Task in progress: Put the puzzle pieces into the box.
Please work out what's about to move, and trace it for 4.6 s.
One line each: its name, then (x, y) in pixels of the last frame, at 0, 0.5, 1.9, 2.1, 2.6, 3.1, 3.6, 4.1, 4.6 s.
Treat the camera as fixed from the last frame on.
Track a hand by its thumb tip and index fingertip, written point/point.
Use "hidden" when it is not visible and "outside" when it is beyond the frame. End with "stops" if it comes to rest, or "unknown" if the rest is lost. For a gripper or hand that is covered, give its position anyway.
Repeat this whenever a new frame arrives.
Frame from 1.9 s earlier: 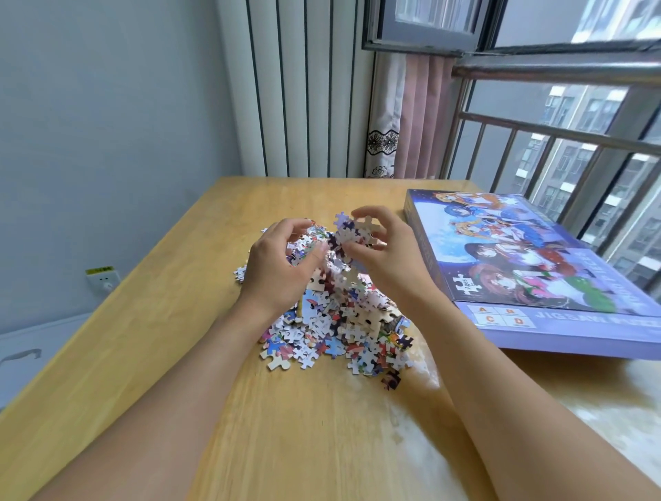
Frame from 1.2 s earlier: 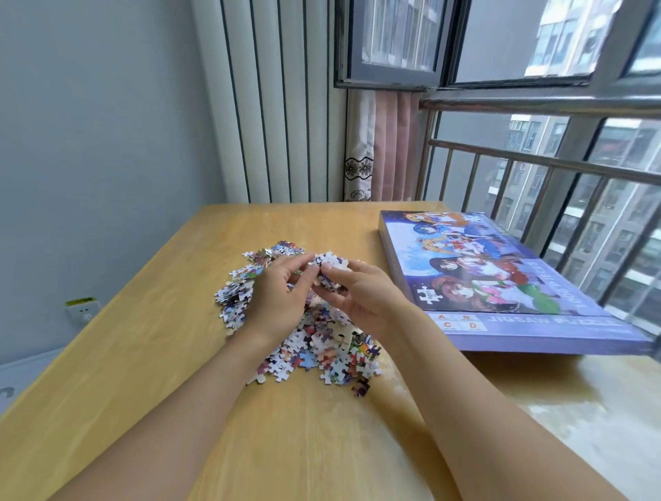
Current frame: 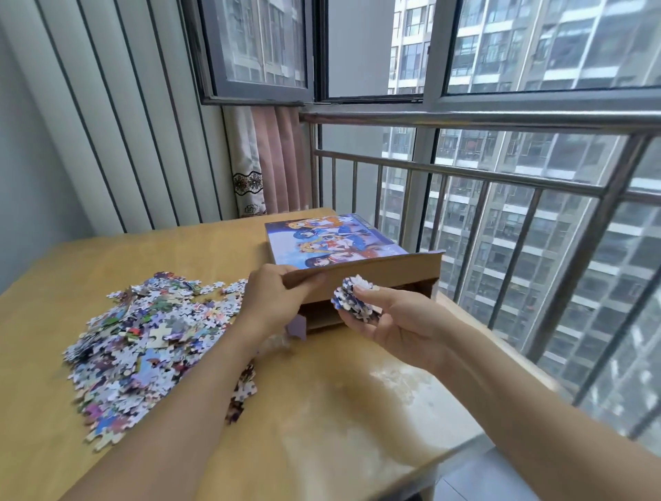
purple jigsaw puzzle box: (341, 258) (353, 244) (333, 185) (325, 173) (341, 238) (333, 264) stops
handful of puzzle pieces: (356, 299) (355, 272) hidden hidden hidden hidden hidden hidden hidden
pile of loose puzzle pieces: (155, 346) (155, 346) (155, 346) (155, 346) (155, 346) (155, 346) (155, 346) (145, 357) (158, 359)
left hand: (325, 274)/(318, 280) (317, 233)/(315, 239) (266, 131)/(267, 139) (266, 134)/(266, 140) (303, 234)/(293, 238) (310, 307)/(313, 310) (95, 312)/(69, 311) (98, 321)/(113, 308) (112, 313)/(120, 303)
right hand: (350, 293)/(341, 290) (359, 268)/(358, 262) (365, 191)/(366, 200) (354, 171)/(356, 178) (362, 266)/(357, 272) (314, 320)/(298, 336) (166, 279)/(210, 282) (97, 309)/(137, 284) (137, 328)/(146, 292)

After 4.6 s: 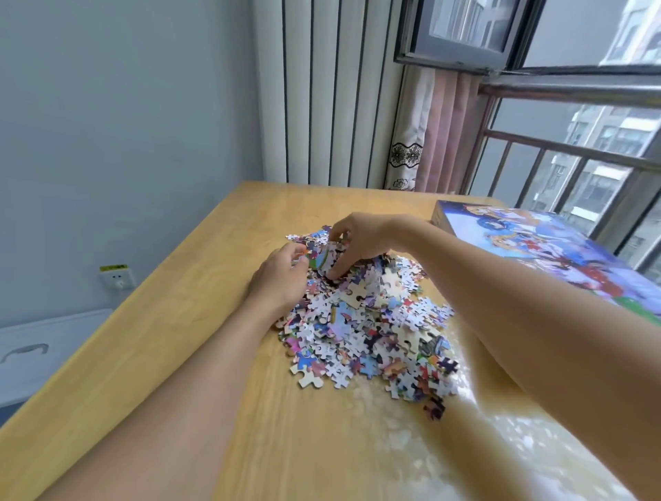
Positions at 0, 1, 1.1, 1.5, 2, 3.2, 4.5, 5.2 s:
purple jigsaw puzzle box: (537, 253) (537, 253) (537, 253) (537, 253) (537, 253) (537, 253) (583, 253) (602, 250)
handful of puzzle pieces: hidden hidden hidden (382, 266) (394, 232) (430, 296) (646, 330) (603, 282)
pile of loose puzzle pieces: (356, 315) (377, 309) stops
left hand: (302, 253)/(305, 246) (332, 256)/(339, 247) (330, 254)/(339, 248) (304, 226)/(322, 232) (329, 220)/(341, 223) (351, 244)/(363, 245) (569, 229)/(552, 238) (572, 211)/(570, 206)
right hand: (325, 275)/(328, 241) (347, 297)/(361, 241) (349, 301)/(361, 251) (385, 278)/(374, 259) (383, 241)/(391, 222) (413, 283)/(414, 279) (634, 307)/(611, 302) (658, 225)/(627, 235)

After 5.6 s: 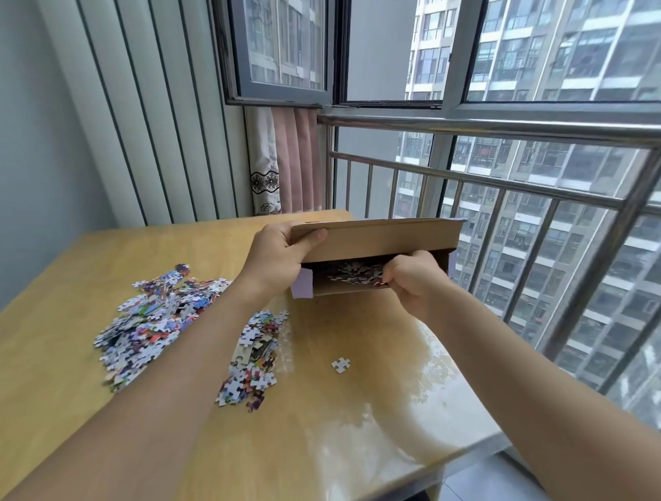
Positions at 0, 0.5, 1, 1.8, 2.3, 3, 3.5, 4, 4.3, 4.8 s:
purple jigsaw puzzle box: (367, 248) (365, 244) (363, 255) (361, 251) (340, 193) (359, 260) (359, 270) stops
left hand: (322, 229)/(324, 223) (318, 225)/(321, 220) (315, 237)/(317, 234) (313, 232)/(316, 228) (274, 146)/(275, 145) (320, 300)/(330, 302) (128, 314)/(120, 304) (145, 331)/(138, 318) (140, 324)/(141, 317) (152, 353)/(146, 310)
right hand: (381, 278)/(387, 264) (377, 263)/(376, 273) (349, 372)/(340, 355) (376, 274)/(362, 274) (379, 194)/(373, 195) (327, 327)/(314, 339) (176, 344)/(200, 280) (184, 315)/(192, 296) (160, 355)/(190, 295) (172, 332)/(183, 296)

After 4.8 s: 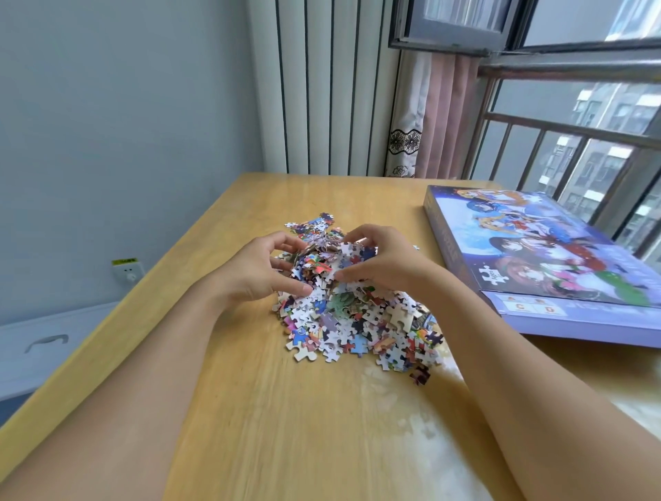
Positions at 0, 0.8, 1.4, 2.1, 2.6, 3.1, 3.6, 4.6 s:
purple jigsaw puzzle box: (532, 255) (532, 255) (532, 255) (532, 255) (532, 255) (532, 255) (532, 255) (532, 237)
handful of puzzle pieces: (353, 254) (362, 234) (344, 236) (350, 231) (365, 242) (419, 242) (516, 328) (594, 299)
left hand: (313, 291)/(310, 248) (308, 248)/(306, 241) (317, 209)/(316, 203) (342, 231)/(331, 209) (334, 225)/(334, 217) (362, 249)/(376, 233) (459, 300)/(481, 253) (513, 230)/(510, 224)
right hand: (332, 276)/(342, 242) (331, 254)/(357, 222) (333, 229)/(352, 228) (341, 230)/(355, 222) (347, 243)/(352, 245) (409, 246)/(418, 243) (512, 342)/(493, 324) (591, 296)/(567, 292)

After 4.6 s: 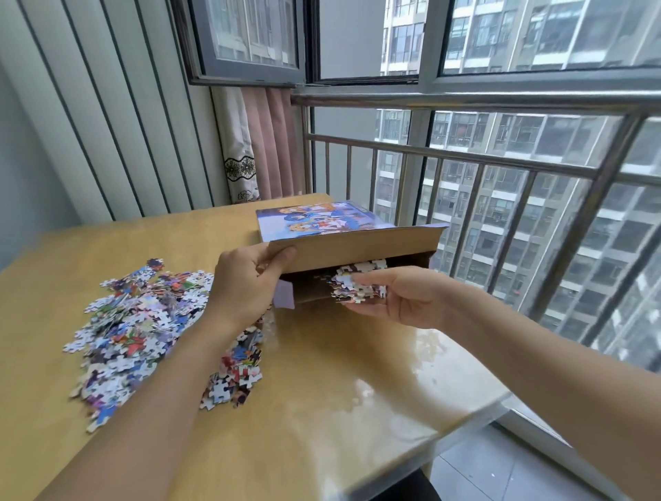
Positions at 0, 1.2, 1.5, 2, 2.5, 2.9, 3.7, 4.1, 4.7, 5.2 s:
purple jigsaw puzzle box: (336, 240) (343, 229) (341, 229) (340, 244) (338, 242) (338, 239) (327, 167) (343, 232) (335, 244) (335, 244)
handful of puzzle pieces: (357, 283) (339, 250) (327, 253) (357, 276) (352, 274) (321, 269) hidden hidden hidden hidden
single pale puzzle piece: hidden hidden (427, 328) (430, 323) (390, 316) hidden hidden hidden hidden hidden
left hand: (289, 247)/(291, 241) (269, 215)/(279, 230) (263, 210)/(270, 233) (286, 246)/(290, 249) (285, 244)/(291, 245) (273, 236)/(282, 245) (243, 216)/(245, 211) (285, 242)/(274, 240) (253, 291)/(261, 284) (115, 299)/(90, 290)
right hand: (351, 283)/(345, 282) (366, 236)/(369, 240) (358, 253)/(349, 248) (433, 337)/(426, 324) (386, 315)/(392, 304) (338, 274)/(340, 263) (356, 168)/(349, 171) (370, 268)/(357, 267) (282, 282)/(267, 285) (164, 258)/(201, 259)

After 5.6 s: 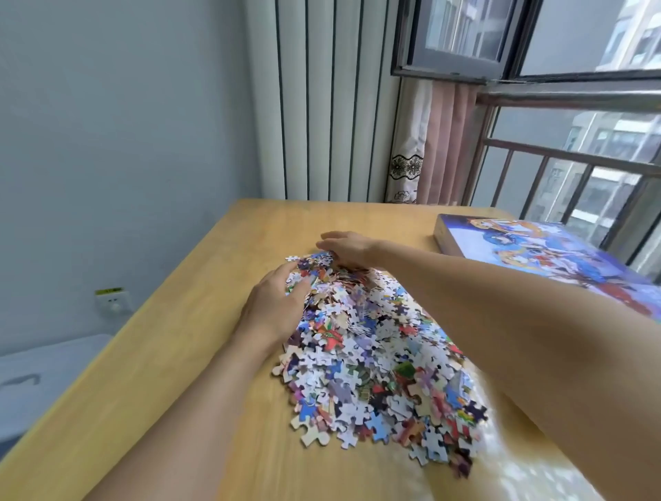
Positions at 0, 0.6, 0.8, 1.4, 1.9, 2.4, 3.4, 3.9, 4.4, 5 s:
handful of puzzle pieces: hidden hidden hidden hidden hidden hidden (351, 293) (358, 287) (384, 274) (379, 282)
pile of loose puzzle pieces: (367, 346) (367, 352) (366, 353) (368, 356) (364, 365) stops
left hand: (305, 275)/(296, 257) (317, 276)/(314, 266) (315, 278)/(320, 271) (311, 273)/(307, 263) (338, 298)/(338, 283) (328, 267)/(336, 267) (325, 305)/(337, 265) (328, 279)/(327, 270) (321, 283)/(313, 268) (348, 268)/(347, 261)
right hand: (314, 247)/(321, 243) (325, 273)/(328, 276) (344, 244)/(328, 245) (316, 271)/(313, 282) (354, 287)/(408, 310) (337, 328)/(352, 280) (340, 323)/(351, 281) (349, 310)/(359, 282) (375, 284)/(384, 260) (376, 281)/(378, 271)

